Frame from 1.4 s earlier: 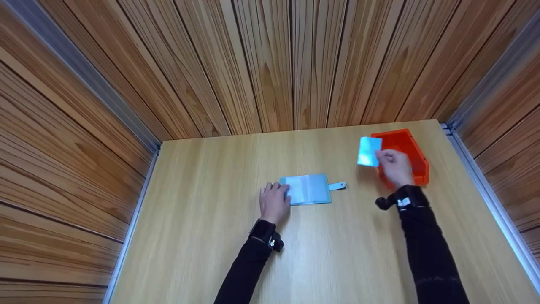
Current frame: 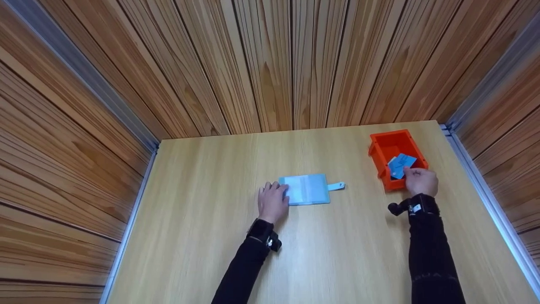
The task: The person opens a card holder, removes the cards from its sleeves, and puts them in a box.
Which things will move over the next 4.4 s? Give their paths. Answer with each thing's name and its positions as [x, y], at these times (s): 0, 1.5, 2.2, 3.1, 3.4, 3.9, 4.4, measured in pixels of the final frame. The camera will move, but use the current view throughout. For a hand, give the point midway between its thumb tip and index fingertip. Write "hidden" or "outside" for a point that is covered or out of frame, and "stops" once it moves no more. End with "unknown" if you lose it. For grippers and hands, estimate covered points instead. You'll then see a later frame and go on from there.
right hand: [409, 170] [408, 176] [381, 148] [325, 188] [323, 189] [317, 183] unknown

